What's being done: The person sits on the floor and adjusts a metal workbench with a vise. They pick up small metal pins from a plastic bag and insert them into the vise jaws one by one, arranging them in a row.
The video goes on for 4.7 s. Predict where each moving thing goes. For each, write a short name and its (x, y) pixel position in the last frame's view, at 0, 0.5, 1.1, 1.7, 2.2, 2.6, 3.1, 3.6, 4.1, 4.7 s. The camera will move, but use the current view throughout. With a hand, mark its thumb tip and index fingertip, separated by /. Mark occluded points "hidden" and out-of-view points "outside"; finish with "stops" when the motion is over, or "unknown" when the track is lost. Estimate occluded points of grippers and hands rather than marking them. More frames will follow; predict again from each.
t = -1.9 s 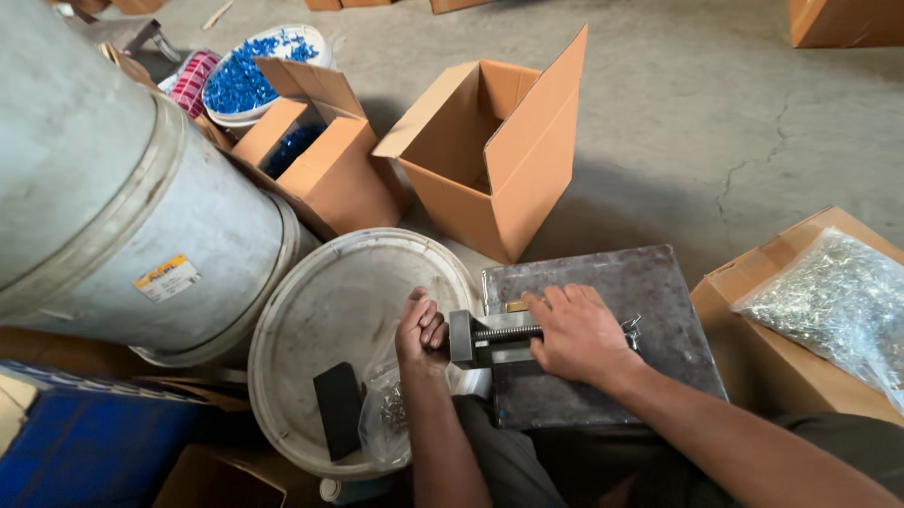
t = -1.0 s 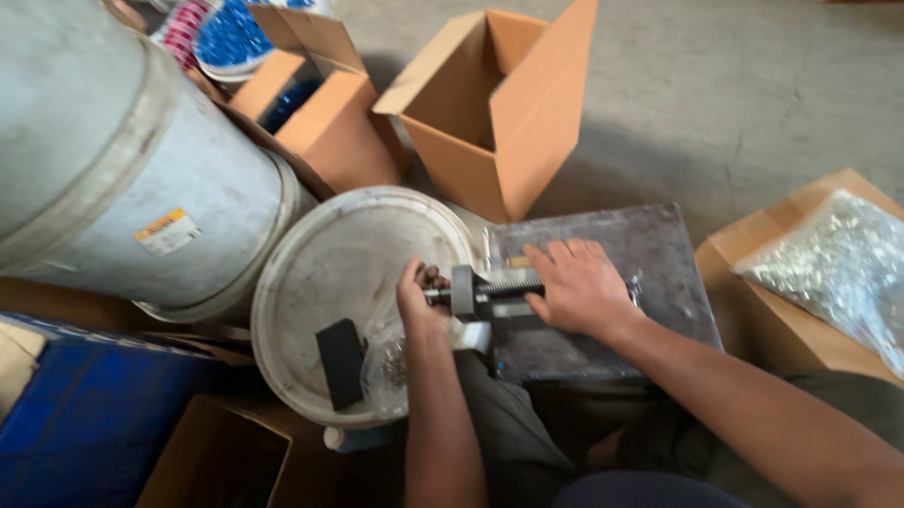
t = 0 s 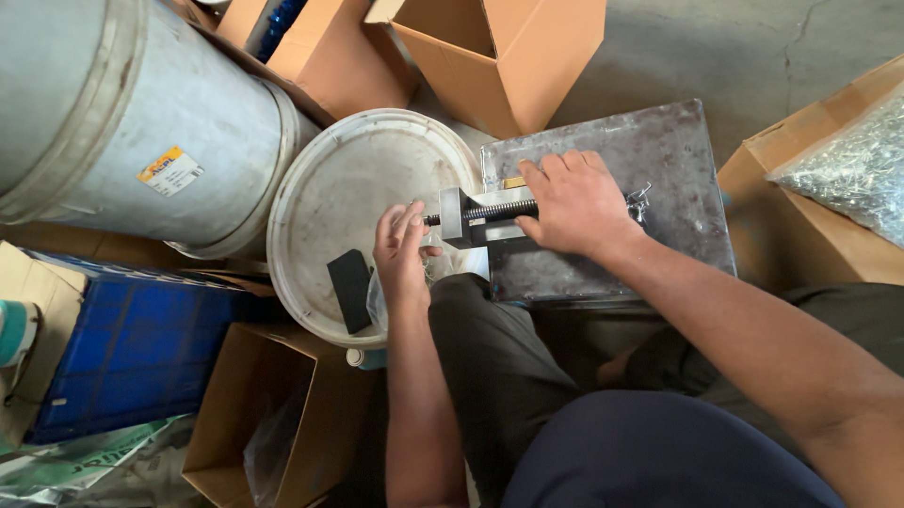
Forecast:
handful of small metal pins: hidden hidden (564, 194) (545, 238) (559, 251) (562, 253) (534, 286) (521, 313) (502, 300) (508, 304)
left hand: (415, 216)/(406, 203) (419, 227)/(409, 221) (552, 237)/(586, 236) (541, 233)/(576, 225) (552, 232)/(576, 229) (559, 233)/(575, 237) (530, 268)/(546, 273) (520, 293)/(537, 299) (505, 276)/(520, 286) (512, 282)/(527, 290)
right hand: (523, 224)/(526, 164) (517, 232)/(522, 157) (567, 234)/(558, 155) (552, 267)/(538, 202) (648, 251)/(651, 217) (654, 260)/(650, 230) (636, 265)/(630, 243) (549, 275)/(553, 241) (562, 279)/(555, 259) (550, 273)/(549, 269)

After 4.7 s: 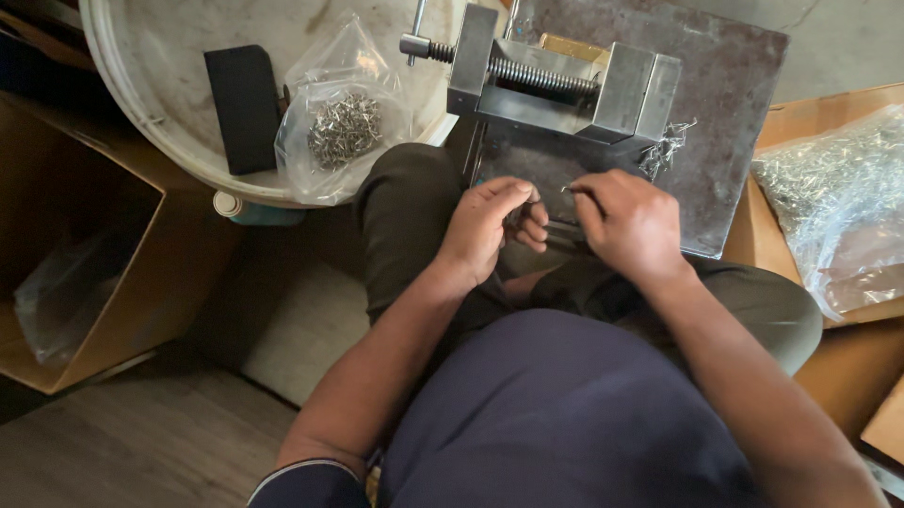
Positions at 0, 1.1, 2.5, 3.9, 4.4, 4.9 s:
left hand: (523, 185)/(536, 201) (507, 172)/(532, 189) (322, 103)/(329, 95) (446, 199)/(423, 156) (489, 106)/(431, 68) (428, 92)/(417, 76)
right hand: (579, 193)/(578, 187) (562, 195)/(573, 159) (676, 210)/(681, 197) (676, 237)/(684, 224) (669, 237)/(676, 222) (698, 211)/(696, 192)

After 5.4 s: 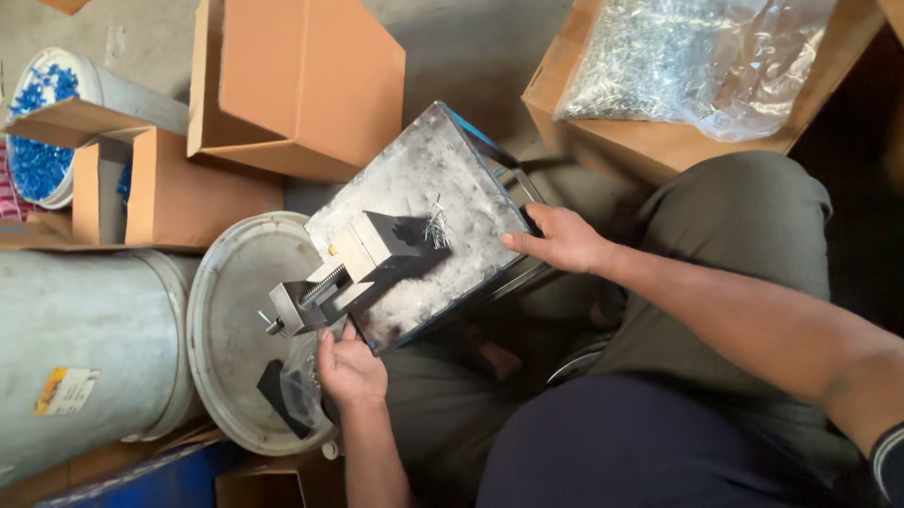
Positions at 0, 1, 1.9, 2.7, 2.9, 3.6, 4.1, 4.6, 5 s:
metal workbench stool with blue legs: (421, 229) (453, 287) stops
left hand: (326, 336)/(329, 302) (335, 402)/(295, 401) (384, 462)/(354, 454) (379, 496)/(356, 486) (383, 498)/(357, 494) (391, 486)/(363, 476) (397, 490)/(369, 477) (387, 471)/(364, 466) (393, 485)/(369, 476)
right hand: (509, 242)/(534, 238) (538, 267)/(546, 266) (582, 357)/(582, 344) (546, 305)/(550, 297) (542, 306)/(545, 298) (536, 306)/(537, 300) (525, 308)/(527, 302) (532, 312)/(532, 307) (521, 303)/(522, 299)

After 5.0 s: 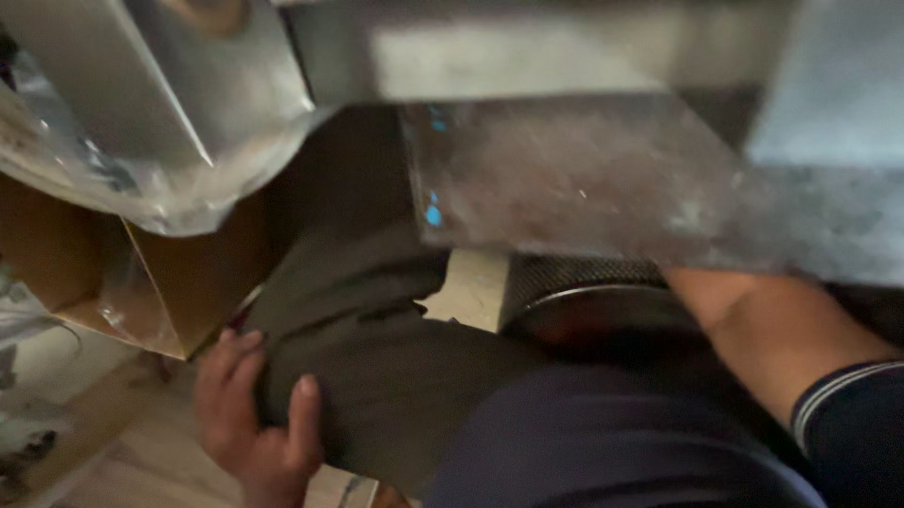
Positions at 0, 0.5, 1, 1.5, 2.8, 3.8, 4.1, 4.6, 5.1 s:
left hand: (303, 378)/(262, 349) (317, 406)/(277, 390) (320, 402)/(275, 371) (334, 376)/(293, 355) (335, 379)/(289, 353) (340, 401)/(299, 385) (353, 391)/(311, 372) (387, 275)/(334, 255) (368, 310)/(312, 284)
right hand: (572, 129)/(574, 122) (576, 85)/(576, 80) (579, 94)/(578, 89) (631, 193)/(624, 190) (677, 157)/(681, 159) (618, 134)/(626, 127) (618, 141)/(624, 132) (615, 193)/(617, 184) (634, 292)/(622, 277)

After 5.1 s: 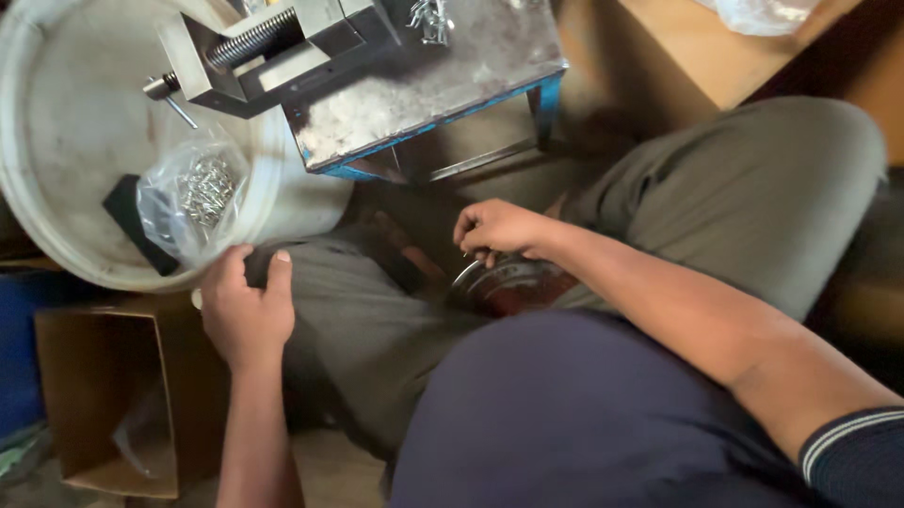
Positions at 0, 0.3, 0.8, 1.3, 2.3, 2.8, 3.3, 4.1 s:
metal workbench stool with blue legs: (424, 63) (424, 63) (424, 63) (424, 63) (428, 51) (414, 76) (421, 54) (433, 17)
small metal pin: (468, 254) (482, 215) (520, 116) hidden hidden hidden hidden hidden
left hand: (286, 254)/(253, 246) (286, 264)/(246, 256) (320, 259)/(274, 241) (302, 266)/(256, 251) (321, 385)/(326, 413) (319, 413)/(309, 445) (408, 329)/(386, 306) (405, 237)/(387, 229)
right hand: (467, 247)/(462, 243) (473, 219)/(467, 214) (512, 80)/(502, 99) outside (549, 49)/(563, 31) (535, 56)/(545, 70) unknown

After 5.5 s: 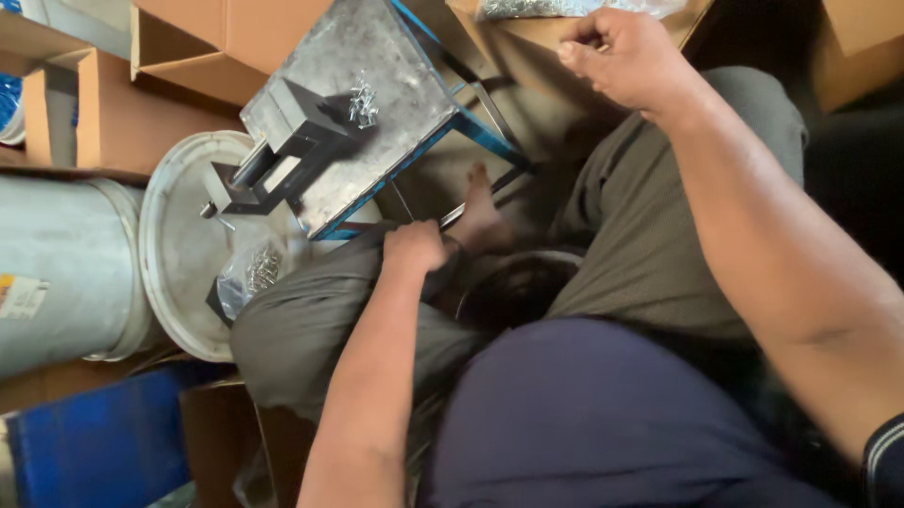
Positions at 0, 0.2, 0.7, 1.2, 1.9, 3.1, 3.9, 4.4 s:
metal workbench stool with blue legs: (350, 113) (350, 113) (350, 113) (350, 113) (341, 141) (346, 125) (337, 143) (342, 146)
left hand: (454, 247)/(435, 238) (461, 245)/(440, 242) (513, 300)/(475, 304) (513, 288)/(488, 289) (320, 259)/(329, 252) (327, 241)/(343, 235) (291, 253)/(308, 244) (292, 253)/(305, 247)
right hand: (562, 54)/(567, 44) (566, 82)/(576, 70) (563, 187)/(569, 171) (554, 249)/(551, 223) (446, 122)/(458, 92) (430, 119)/(437, 76) (581, 49)/(588, 25) (641, 77)/(631, 85)

